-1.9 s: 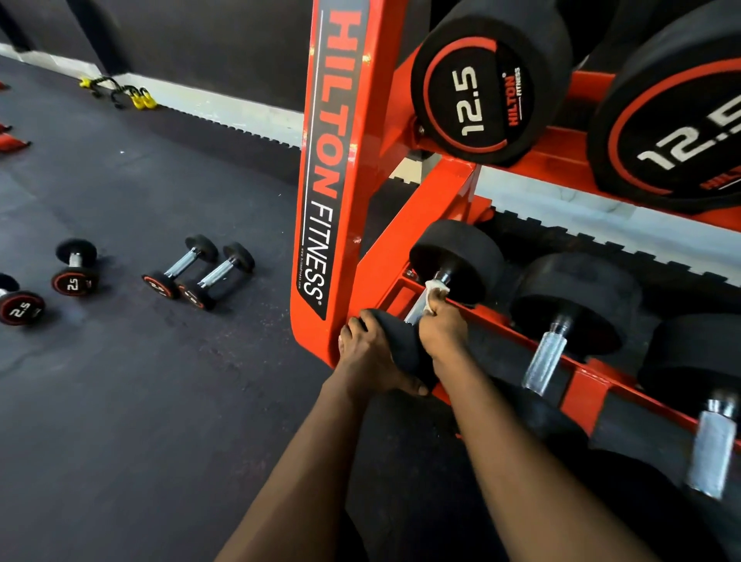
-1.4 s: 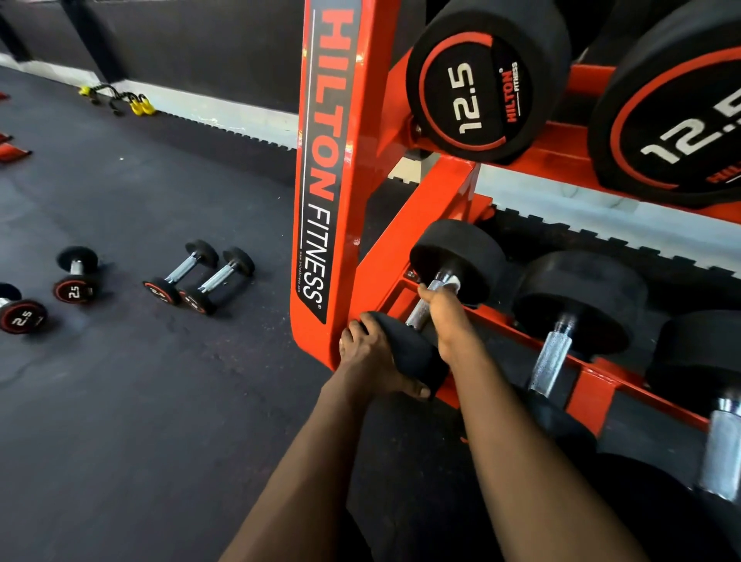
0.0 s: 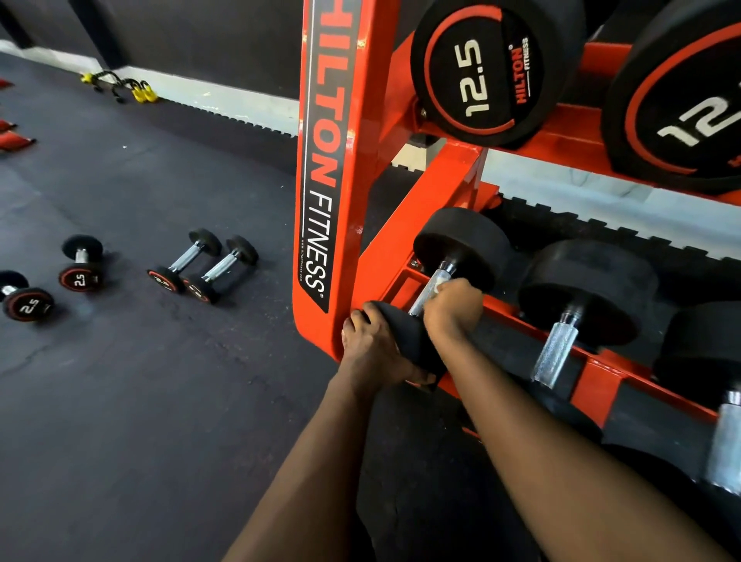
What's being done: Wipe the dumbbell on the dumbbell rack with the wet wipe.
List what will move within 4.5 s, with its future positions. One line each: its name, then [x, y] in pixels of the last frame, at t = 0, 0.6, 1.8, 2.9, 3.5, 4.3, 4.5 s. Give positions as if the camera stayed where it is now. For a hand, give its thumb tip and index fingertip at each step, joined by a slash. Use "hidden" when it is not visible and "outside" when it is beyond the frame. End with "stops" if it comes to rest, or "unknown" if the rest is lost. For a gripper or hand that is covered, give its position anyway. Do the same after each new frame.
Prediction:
white wet wipe: [440, 286] [412, 302] [561, 328] [528, 362] [533, 361] [575, 335] [580, 326]
left hand: [436, 379]/[368, 305] [436, 375]/[367, 303] [600, 461]/[485, 354] [598, 459]/[496, 361] [596, 461]/[498, 362] [578, 469]/[505, 363] [578, 469]/[508, 365]
right hand: [447, 290]/[450, 287] [433, 296]/[414, 297] [599, 357]/[548, 330] [567, 378]/[527, 377] [568, 378]/[529, 361] [564, 349]/[571, 333] [549, 340]/[552, 331]

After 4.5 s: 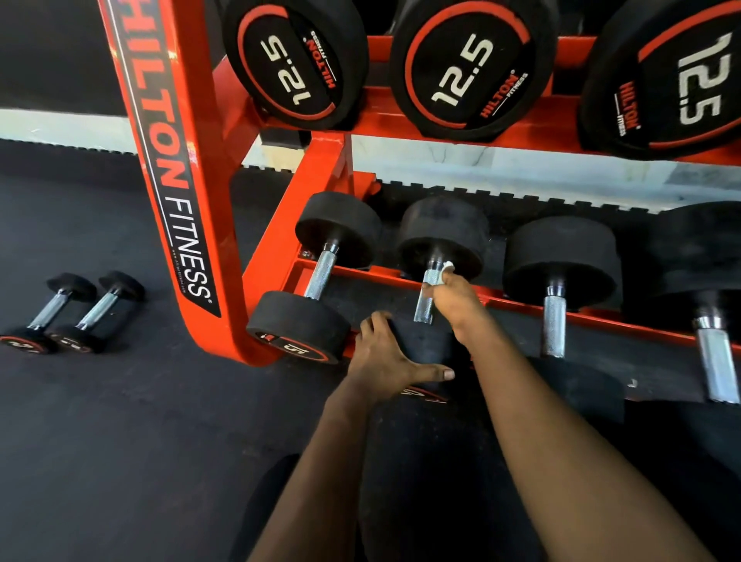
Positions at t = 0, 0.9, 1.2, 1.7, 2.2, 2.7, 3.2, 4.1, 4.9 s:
white wet wipe: [443, 270] [414, 311] [444, 318] [414, 308] [414, 297] [415, 286] [470, 301] [594, 334] [551, 330]
left hand: [452, 376]/[392, 315] [452, 372]/[391, 314] [451, 372]/[390, 314] [451, 373]/[390, 313] [452, 371]/[389, 311] [453, 370]/[392, 314] [454, 370]/[392, 315] [539, 348]/[529, 351] [530, 351]/[533, 358]
right hand: [423, 287]/[426, 281] [419, 307]/[413, 313] [451, 318]/[441, 316] [439, 331]/[423, 331] [432, 303]/[421, 311] [436, 290]/[422, 294] [455, 325]/[427, 321] [602, 343]/[590, 324] [584, 350]/[551, 350]

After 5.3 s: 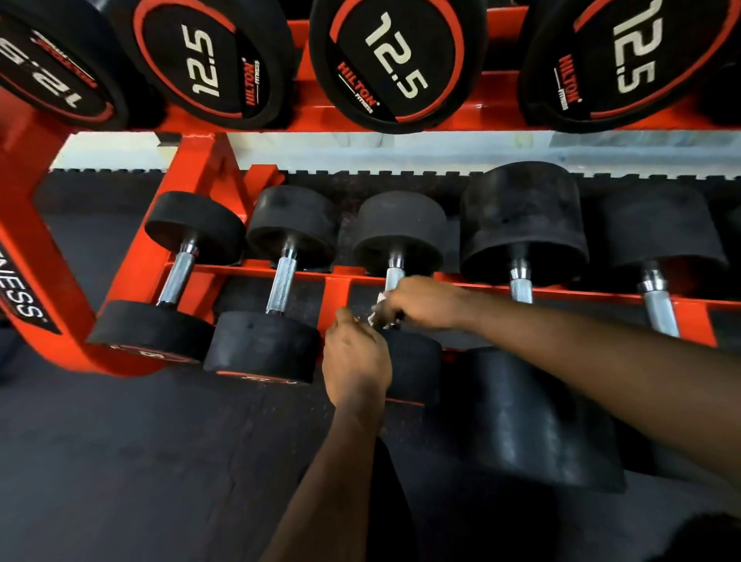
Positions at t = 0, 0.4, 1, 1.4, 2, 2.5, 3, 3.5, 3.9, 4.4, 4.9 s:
white wet wipe: [377, 311] [380, 287] [378, 288] [389, 267] [406, 290] [400, 288] [380, 280] [386, 309] [413, 310] [474, 292] [537, 274]
left hand: [354, 323]/[356, 325] [352, 321]/[356, 326] [354, 322]/[357, 324] [351, 326]/[356, 326] [346, 333]/[355, 328] [347, 330]/[356, 329] [347, 330]/[354, 330] [348, 330]/[354, 332] [353, 328]/[356, 329] [491, 245]/[520, 214] [474, 241]/[517, 214]
right hand: [387, 328]/[384, 331] [404, 291]/[381, 294] [394, 295]/[383, 300] [419, 285]/[384, 279] [406, 296]/[406, 284] [385, 297]/[386, 295] [389, 275]/[379, 278] [378, 302]/[397, 304] [416, 307]/[421, 301] [519, 280]/[545, 284] [462, 277]/[538, 273]

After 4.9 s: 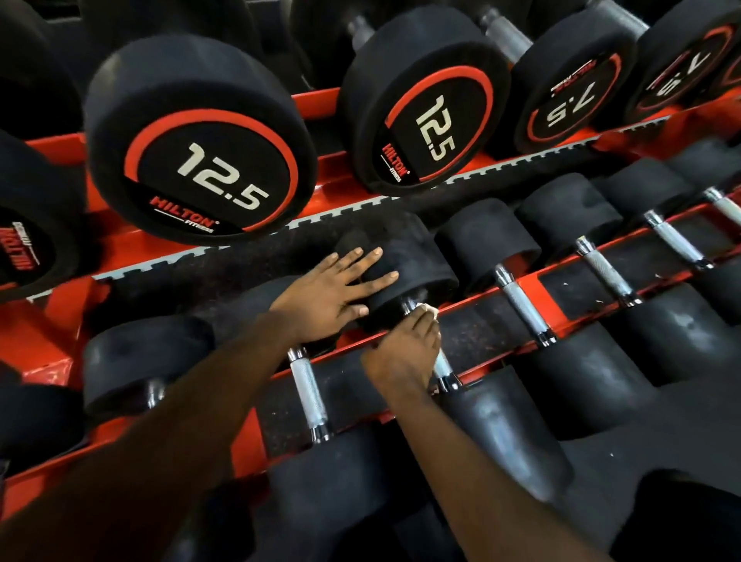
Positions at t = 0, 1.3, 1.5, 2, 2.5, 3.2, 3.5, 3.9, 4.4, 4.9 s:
white wet wipe: [427, 312] [425, 328] [417, 310] [416, 327] [469, 372] [452, 379] [444, 382] [430, 376] [434, 317] [514, 311]
left hand: [364, 304]/[391, 268] [367, 308]/[392, 270] [367, 309]/[392, 270] [367, 310]/[392, 270] [372, 310]/[393, 269] [372, 311]/[392, 269] [372, 310]/[392, 269] [372, 310]/[391, 270] [372, 311]/[391, 270] [441, 287]/[460, 262]
right hand: [367, 342]/[427, 309] [401, 380]/[417, 336] [398, 360]/[413, 312] [436, 318]/[440, 314] [453, 357]/[452, 359] [433, 382]/[425, 390] [459, 377]/[439, 386] [455, 361]/[443, 368] [434, 316]/[436, 314] [524, 304]/[516, 298]

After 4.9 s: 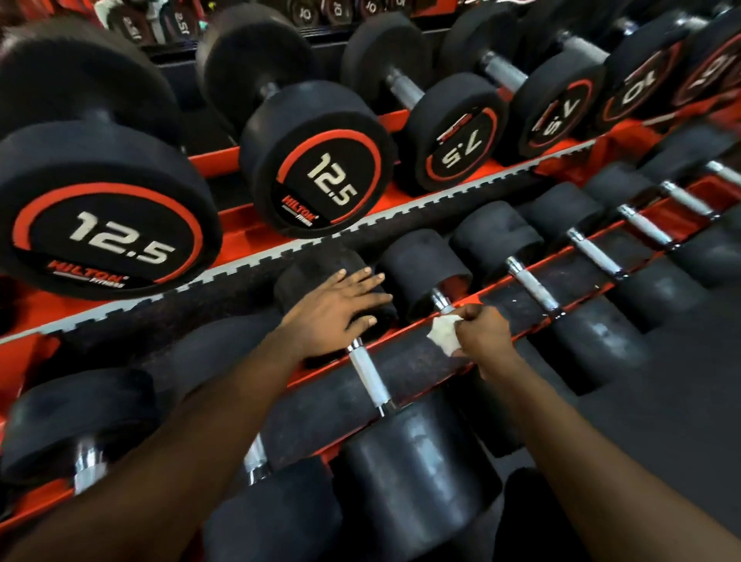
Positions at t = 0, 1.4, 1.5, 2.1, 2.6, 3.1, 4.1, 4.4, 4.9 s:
white wet wipe: [445, 334] [448, 304] [443, 305] [460, 304] [472, 322] [462, 316] [525, 364] [523, 365] [526, 393]
left hand: [373, 317]/[391, 292] [408, 304]/[433, 270] [407, 305]/[433, 271] [408, 304]/[433, 270] [408, 303]/[434, 271] [407, 303]/[432, 271] [513, 345]/[509, 346] [496, 342]/[518, 343] [514, 349]/[529, 354]
right hand: [453, 327]/[446, 321] [466, 309]/[458, 312] [462, 305]/[454, 309] [463, 308]/[459, 312] [468, 327]/[465, 330] [465, 311]/[476, 313] [537, 357]/[542, 357] [548, 364]/[554, 360] [531, 365]/[531, 368]

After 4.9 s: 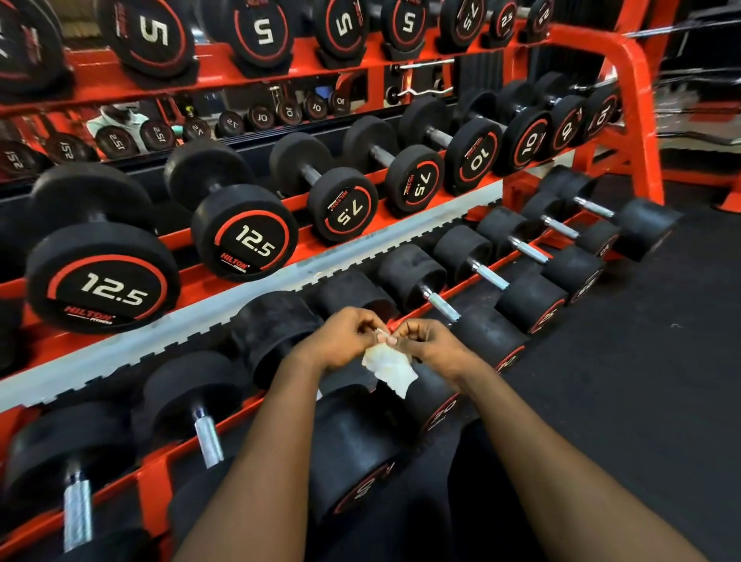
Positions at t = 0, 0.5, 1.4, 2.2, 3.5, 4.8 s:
white wet wipe: [389, 364] [366, 351] [361, 340] [362, 343] [376, 345] [365, 344]
left hand: [380, 336]/[388, 337] [334, 335]/[351, 328] [336, 330]/[343, 312] [346, 326]/[351, 330] [340, 335]/[343, 334] [323, 312]/[322, 319]
right hand: [387, 343]/[391, 347] [381, 355]/[393, 352] [371, 344]/[371, 333] [378, 341]/[376, 333] [390, 312]/[392, 318] [388, 316]/[408, 339]

